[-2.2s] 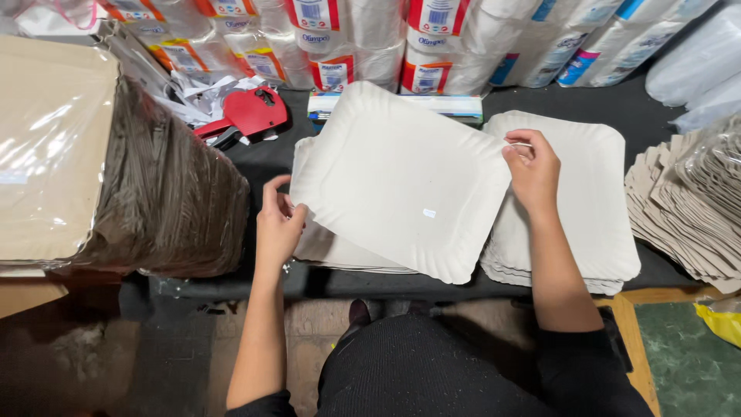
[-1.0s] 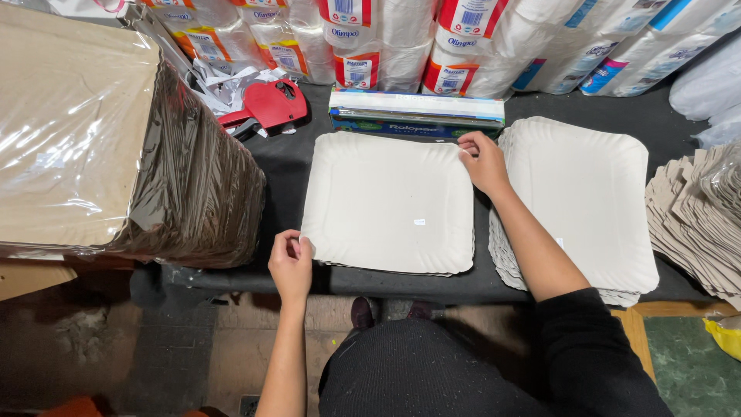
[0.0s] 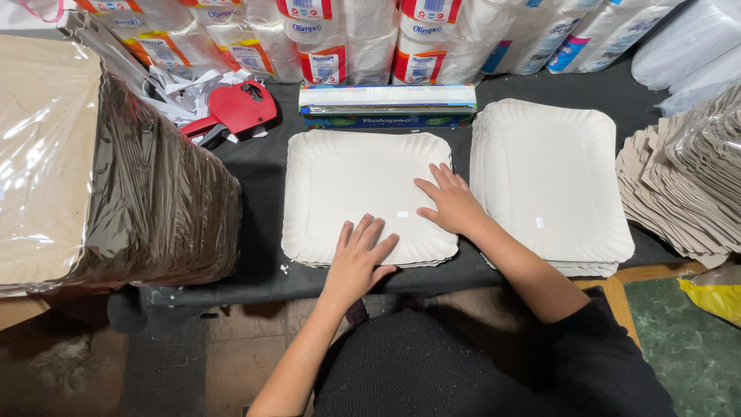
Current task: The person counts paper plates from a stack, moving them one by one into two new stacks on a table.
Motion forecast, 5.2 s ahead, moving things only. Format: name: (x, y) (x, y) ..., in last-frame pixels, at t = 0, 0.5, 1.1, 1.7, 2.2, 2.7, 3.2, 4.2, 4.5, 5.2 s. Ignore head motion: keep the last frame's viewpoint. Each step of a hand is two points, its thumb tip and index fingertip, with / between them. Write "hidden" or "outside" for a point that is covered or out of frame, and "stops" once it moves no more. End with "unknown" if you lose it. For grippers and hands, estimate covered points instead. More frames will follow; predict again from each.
left hand: (395, 269)/(396, 237) (400, 265)/(396, 236) (402, 271)/(402, 232) (369, 246)/(356, 207) (322, 164)/(296, 145) (309, 177)/(292, 149) (313, 175)/(294, 147) (413, 165)/(415, 139) (486, 143)/(486, 126) (492, 112)/(493, 105)
right hand: (417, 210)/(416, 183) (431, 152)/(425, 126) (422, 163)/(417, 131) (441, 148)/(450, 139) (457, 165)/(452, 159) (458, 154)/(452, 148) (443, 161)/(449, 139) (540, 191)/(547, 177) (587, 231)/(608, 217) (613, 237)/(623, 230)

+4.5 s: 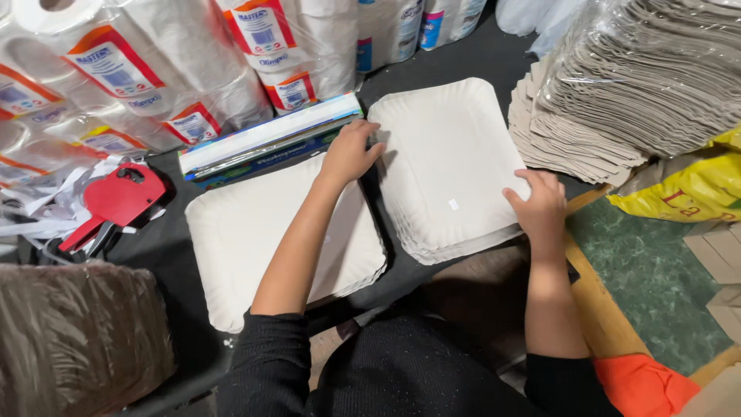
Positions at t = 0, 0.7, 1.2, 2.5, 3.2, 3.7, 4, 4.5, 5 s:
white rectangular paper plate: (448, 162) (462, 160) (466, 150) (387, 164) (294, 238) (290, 242) (290, 239) (293, 236) (290, 243)
left hand: (383, 144)/(379, 127) (385, 108)/(382, 101) (383, 99)/(380, 96) (283, 150)/(284, 134) (216, 290)/(209, 278) (226, 298)/(218, 296) (218, 293)/(215, 290) (225, 293)/(218, 274) (321, 208)/(318, 190)
right hand: (506, 192)/(519, 173) (529, 191)/(535, 180) (550, 170)/(552, 163) (503, 152)/(497, 146) (377, 173)/(376, 158) (359, 175)/(356, 157) (358, 178)/(352, 164) (357, 188)/(345, 170) (439, 196)/(438, 181)

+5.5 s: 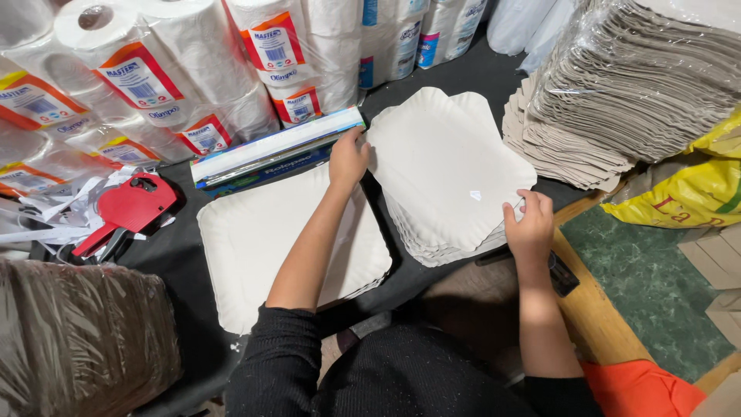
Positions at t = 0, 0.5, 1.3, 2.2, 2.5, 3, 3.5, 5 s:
white rectangular paper plate: (448, 169) (409, 181) (288, 238) (293, 244) (294, 247) (294, 247) (294, 247) hidden
white rectangular paper plate: (452, 166) (452, 166) (452, 166) (452, 166) (452, 166) (452, 166) (460, 166) (290, 238)
left hand: (366, 143)/(361, 126) (322, 174)/(315, 162) (201, 259)/(203, 262) (246, 241)/(223, 218) (325, 196)/(319, 178) (392, 143)/(384, 118) (388, 120)/(389, 114) (231, 303)/(212, 278)
right hand: (509, 206)/(519, 192) (491, 190)/(493, 176) (364, 193)/(357, 187) (380, 213)/(367, 202) (441, 211)/(439, 201) (515, 214)/(539, 194) (517, 206)/(529, 189) (369, 211)/(366, 189)

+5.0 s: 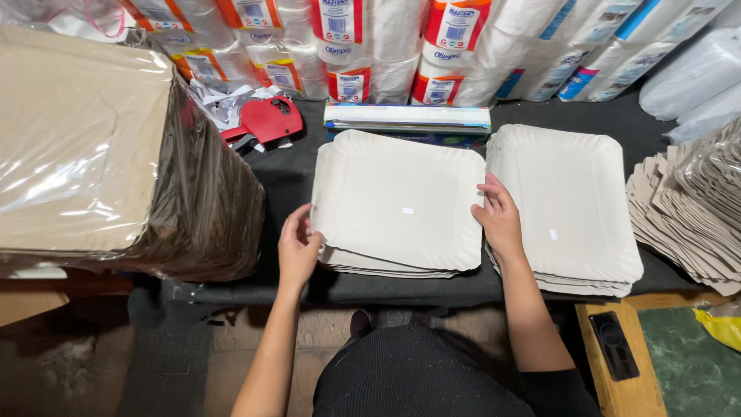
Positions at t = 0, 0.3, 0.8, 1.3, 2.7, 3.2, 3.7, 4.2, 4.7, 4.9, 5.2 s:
white rectangular paper plate: (565, 202) (565, 202) (565, 202) (565, 202) (565, 202) (565, 202) (570, 211) (582, 187) (550, 147) (497, 161) (423, 194)
left hand: (316, 236)/(310, 207) (317, 246)/(317, 241) (323, 244)/(324, 237) (343, 250)/(329, 236) (444, 220)/(447, 203) (522, 156)/(525, 138) (530, 150)/(528, 135) (535, 108)/(544, 101) (446, 111)/(449, 98) (394, 150)/(392, 131) (335, 197)/(329, 179)
right hand: (472, 208)/(479, 188) (465, 216)/(452, 197) (462, 214)/(449, 199) (458, 219)/(455, 196) (502, 262)/(513, 230) (512, 267)/(509, 258) (587, 264)/(601, 252) (622, 265)/(654, 254) (579, 237)/(609, 221) (560, 227)/(592, 204) (507, 218)/(523, 189)

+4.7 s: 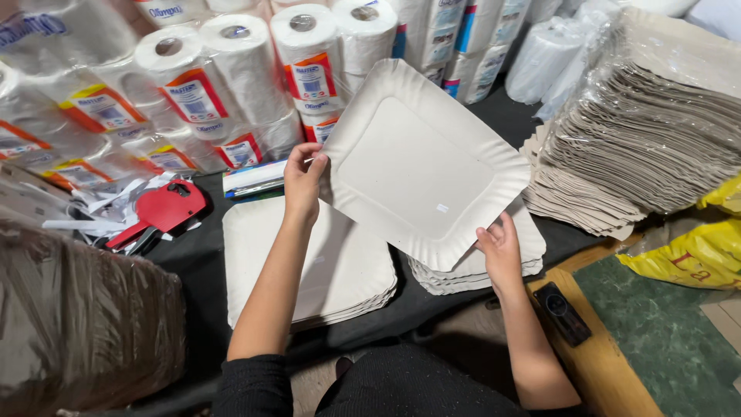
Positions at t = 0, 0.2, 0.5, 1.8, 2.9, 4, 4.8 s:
white rectangular paper plate: (424, 163) (382, 190) (327, 239) (310, 253) (310, 260) stops
white rectangular paper plate: (480, 226) (480, 226) (480, 226) (480, 226) (480, 226) (476, 206) (441, 166)
left hand: (324, 157)/(322, 146) (287, 207)/(279, 189) (243, 269)/(233, 252) (245, 283)/(232, 264) (292, 260)/(277, 234) (416, 167)/(408, 154) (344, 148)/(339, 144)
right hand: (482, 232)/(503, 210) (461, 230)/(480, 201) (414, 235)/(419, 205) (381, 250)/(372, 228) (410, 256)/(405, 233) (524, 253)/(545, 241) (504, 245)/(534, 222)

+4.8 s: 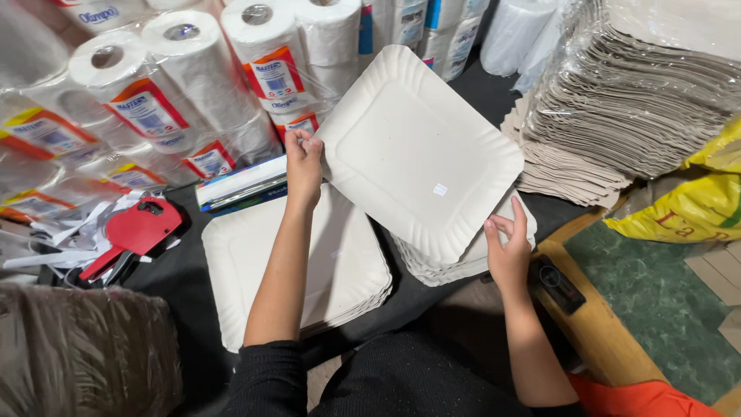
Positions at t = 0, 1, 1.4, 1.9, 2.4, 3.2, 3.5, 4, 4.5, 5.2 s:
white rectangular paper plate: (417, 154) (291, 268) stops
left hand: (315, 142)/(310, 138) (224, 311)/(211, 297) (229, 298)/(215, 284) (230, 299)/(214, 282) (230, 293)/(222, 275) (243, 303)/(211, 286) (227, 310)/(210, 289) (236, 308)/(210, 289) (239, 304)/(218, 284) (368, 198)/(362, 184)
right hand: (489, 226)/(516, 198) (373, 253)/(361, 231) (379, 257)/(373, 231) (373, 263)/(366, 234) (369, 255)/(365, 232) (367, 257)/(372, 228) (378, 253)/(377, 228) (378, 258)/(376, 233) (372, 276)/(371, 246) (434, 260)/(434, 245)

